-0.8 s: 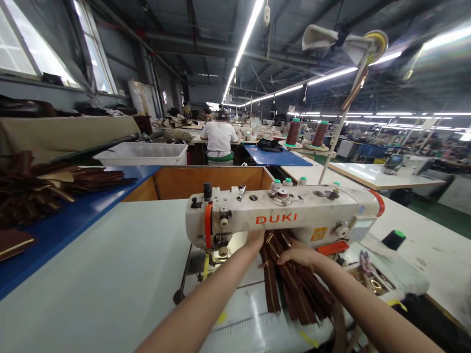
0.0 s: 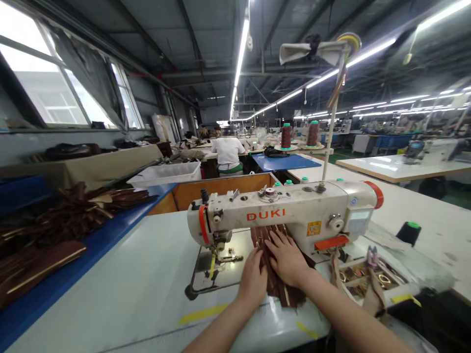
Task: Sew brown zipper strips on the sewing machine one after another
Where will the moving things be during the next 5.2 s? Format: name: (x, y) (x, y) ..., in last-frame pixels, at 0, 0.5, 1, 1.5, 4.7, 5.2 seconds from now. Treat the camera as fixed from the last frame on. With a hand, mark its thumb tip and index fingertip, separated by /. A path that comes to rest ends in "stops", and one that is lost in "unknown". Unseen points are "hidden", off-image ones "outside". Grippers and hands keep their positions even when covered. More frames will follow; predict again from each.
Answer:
brown zipper strip: hidden (249, 253) (252, 261) (249, 267) (203, 343) outside
left hand: (262, 267)/(266, 250) (261, 282)/(267, 271) (266, 289)/(264, 273) (258, 312)/(257, 280) unknown
right hand: (272, 257)/(264, 241) (270, 254)/(263, 239) (272, 263)/(263, 251) (266, 267)/(257, 256) (197, 347)/outside (168, 319)/(172, 334)

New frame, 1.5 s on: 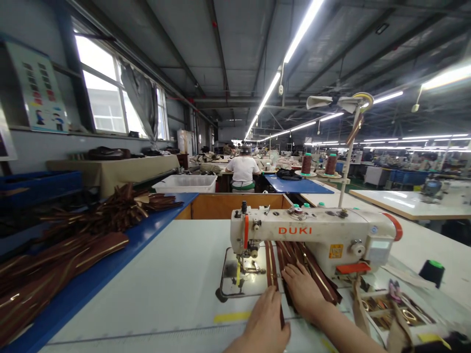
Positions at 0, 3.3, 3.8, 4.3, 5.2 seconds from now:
brown zipper strip: (273, 279) (246, 334) (232, 352) outside (233, 284)
right hand: (289, 283)/(279, 271) (245, 332)/outside (223, 303)/(220, 321) (183, 341)/outside (236, 305)/(241, 307)

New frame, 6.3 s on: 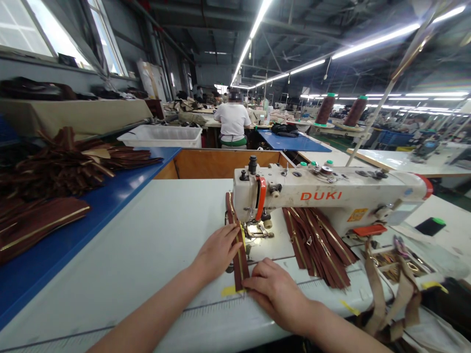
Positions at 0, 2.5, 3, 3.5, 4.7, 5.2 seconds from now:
brown zipper strip: (238, 243) (242, 249) (243, 249) (247, 249) stops
left hand: (240, 241)/(241, 228) (243, 249)/(246, 239) (244, 249)/(247, 239) (249, 254)/(249, 240) stops
right hand: (249, 293)/(240, 290) (240, 226)/(242, 222) unknown

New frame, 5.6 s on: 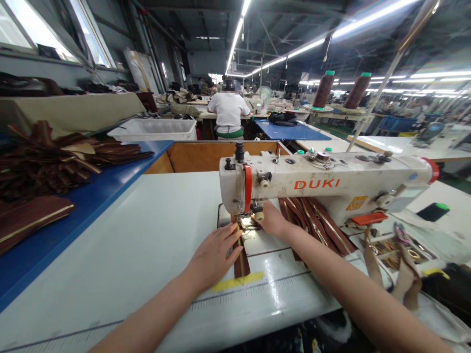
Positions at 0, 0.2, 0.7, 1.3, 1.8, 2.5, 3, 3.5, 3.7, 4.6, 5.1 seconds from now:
brown zipper strip: (240, 239) (240, 239) (240, 239) (239, 240) (239, 240) (239, 239) (239, 240) (239, 240) (239, 240) (237, 224) (236, 224)
left hand: (239, 247)/(242, 233) (239, 247)/(242, 233) (239, 247)/(242, 234) (242, 278)/(247, 258) (240, 286)/(250, 272) (237, 283)/(250, 270) (240, 287)/(251, 273) (241, 289)/(251, 276) (241, 289)/(251, 274) (241, 255)/(247, 246) (240, 251)/(245, 241)

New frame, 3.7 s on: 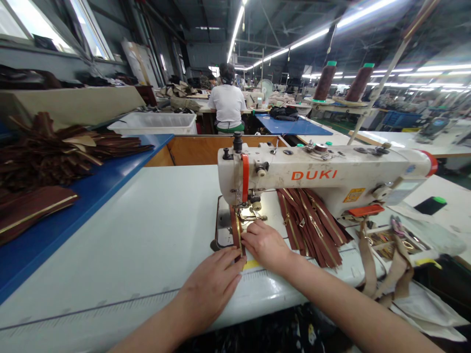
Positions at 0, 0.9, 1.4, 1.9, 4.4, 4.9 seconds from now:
brown zipper strip: (237, 230) (235, 216) (235, 215) (235, 217) (186, 256) (178, 280)
left hand: (238, 275)/(248, 262) (239, 244)/(245, 236) (238, 241)/(243, 231) (234, 237)/(238, 227) (238, 274)/(238, 263) (130, 317)/(133, 299)
right hand: (242, 241)/(246, 244) (240, 227)/(242, 231) stops

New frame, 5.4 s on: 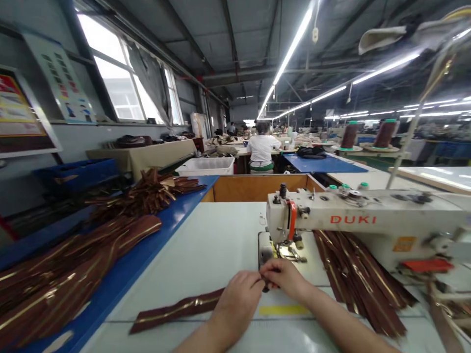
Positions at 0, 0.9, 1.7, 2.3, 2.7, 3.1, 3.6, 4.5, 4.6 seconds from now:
brown zipper strip: (202, 303) (213, 293) (212, 295) (276, 336) (273, 342) (280, 340) (287, 333) stops
left hand: (255, 294)/(264, 289) (268, 273)/(271, 279) (264, 279)/(274, 277) (274, 283)/(281, 291) (271, 291)/(282, 283) (272, 285)/(283, 276) (278, 276)/(283, 265) (279, 270)/(285, 260) (279, 269)/(285, 260)

